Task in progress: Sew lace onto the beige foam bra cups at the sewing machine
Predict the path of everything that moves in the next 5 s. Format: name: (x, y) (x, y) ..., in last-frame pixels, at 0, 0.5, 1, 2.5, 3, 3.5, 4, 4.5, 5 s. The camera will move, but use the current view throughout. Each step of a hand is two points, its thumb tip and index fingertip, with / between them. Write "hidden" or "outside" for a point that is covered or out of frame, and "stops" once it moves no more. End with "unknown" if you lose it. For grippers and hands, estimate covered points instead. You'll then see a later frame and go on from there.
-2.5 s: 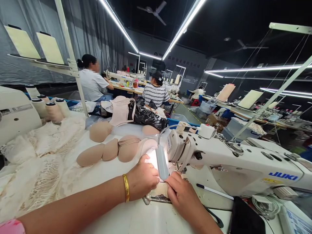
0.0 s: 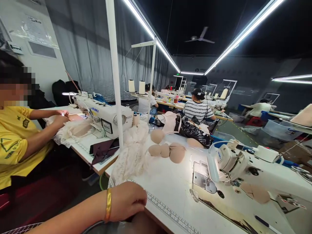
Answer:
white lace piece: hidden (170, 205) (182, 197) (194, 191) (203, 197) (192, 216) (184, 207) (185, 204) (183, 205)
beige foam bra cup: (155, 150) (155, 150) (155, 150) (155, 150) (155, 150) (155, 150) (155, 150) (173, 173) (182, 192)
left hand: (138, 205)/(144, 205) (165, 195)/(168, 197) (168, 188)/(169, 181) (182, 189)/(182, 170) (200, 198)/(200, 206) (200, 195)/(198, 199) (175, 171)/(172, 163) (178, 162)/(178, 165) (198, 200)/(207, 184)

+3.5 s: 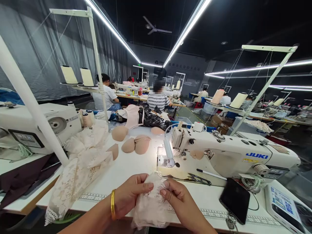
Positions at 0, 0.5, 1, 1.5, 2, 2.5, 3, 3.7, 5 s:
white lace piece: (152, 203) (148, 197) (148, 193) (146, 196) (160, 170) (157, 161) (160, 164) (159, 163) (155, 156)
beige foam bra cup: (113, 152) (113, 152) (136, 169) (147, 183) (162, 167) (166, 165) (166, 164) (168, 163) (164, 157)
left hand: (155, 182)/(156, 184) (138, 167)/(135, 160) (138, 158)/(139, 161) (157, 185)/(165, 167) (151, 162)/(149, 165) (157, 171)/(155, 173) (162, 168)/(161, 172) (162, 169)/(164, 173) (165, 165)/(164, 167)
right hand: (160, 188)/(161, 197) (162, 173)/(164, 183) (164, 168)/(161, 175) (158, 177)/(160, 180) (171, 165)/(165, 166) (176, 169)/(172, 174) (177, 173)/(170, 175) (177, 174)/(172, 176) (176, 169)/(170, 168)

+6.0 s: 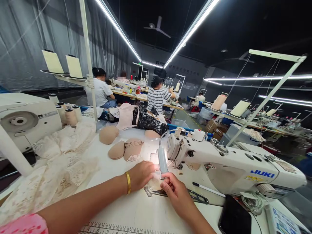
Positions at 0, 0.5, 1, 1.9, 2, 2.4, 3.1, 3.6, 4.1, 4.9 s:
white lace piece: (149, 166) (136, 193) (134, 193) (139, 190) (139, 191) (142, 185) (162, 200) (164, 198) (163, 191) (160, 182)
beige foam bra cup: (153, 170) (143, 196) (145, 202) (153, 201) (153, 201) (152, 198) (160, 189) (162, 188) (161, 183) (159, 176)
right hand: (164, 180)/(161, 177) (153, 205)/(156, 189) (160, 208)/(163, 186) (159, 205)/(167, 184) (159, 205)/(168, 184) (160, 211)/(171, 184) (171, 181)/(163, 185) (169, 179)/(165, 185) (170, 179)/(164, 183) (170, 189)/(167, 197)

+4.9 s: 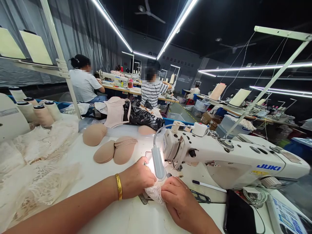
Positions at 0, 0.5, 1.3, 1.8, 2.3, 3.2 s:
white lace piece: (156, 187) (158, 183) (155, 177) (154, 175) (150, 164) (149, 161)
beige foam bra cup: (155, 181) (157, 179) (155, 176) (156, 182) (155, 175) (154, 170)
left hand: (142, 180)/(143, 187) (151, 179)/(147, 188) (152, 192)/(153, 184) (145, 188)/(147, 190) (144, 181)/(147, 185) (150, 180)/(156, 183)
right hand: (167, 195)/(165, 205) (174, 186)/(166, 184) (174, 187)/(162, 175) (172, 188)/(163, 188) (173, 187)/(160, 175) (175, 176)/(170, 173)

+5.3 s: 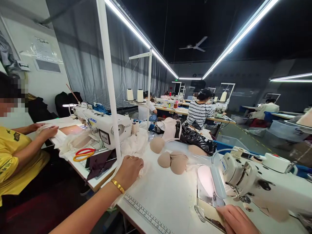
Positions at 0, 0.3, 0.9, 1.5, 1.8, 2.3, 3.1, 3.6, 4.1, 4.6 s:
white lace piece: (141, 169) (151, 167) (190, 225) (193, 221) (183, 207) (182, 195) (190, 213) (198, 228) (199, 188) (200, 188)
beige foam bra cup: hidden hidden hidden hidden (182, 161) (180, 159) (188, 202) (196, 216) (208, 199) (209, 197)
left hand: (141, 163)/(141, 168) (156, 159)/(155, 163) (188, 209)/(184, 197) (186, 207)/(174, 207) (181, 181)/(173, 186) (182, 153)/(182, 149) (179, 188)/(178, 190) (190, 203)/(187, 196) (194, 199)/(198, 206) (198, 194)/(198, 202)

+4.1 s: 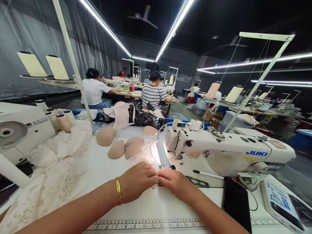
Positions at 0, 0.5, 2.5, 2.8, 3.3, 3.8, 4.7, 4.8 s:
white lace piece: (149, 170) (151, 168) (147, 152) (146, 152) (136, 188) (137, 193) (154, 183) (164, 206)
beige foam bra cup: (155, 177) (157, 174) (155, 159) (153, 159) (143, 194) (146, 205) (157, 190) (165, 191)
left hand: (146, 182)/(148, 188) (150, 175)/(150, 182) unknown
right hand: (159, 178)/(157, 185) (170, 178)/(162, 181) (172, 174)/(165, 175) (169, 173)/(164, 174) (151, 198)/(151, 186) (157, 198)/(160, 173) (167, 196)/(168, 171) (170, 184)/(162, 185)

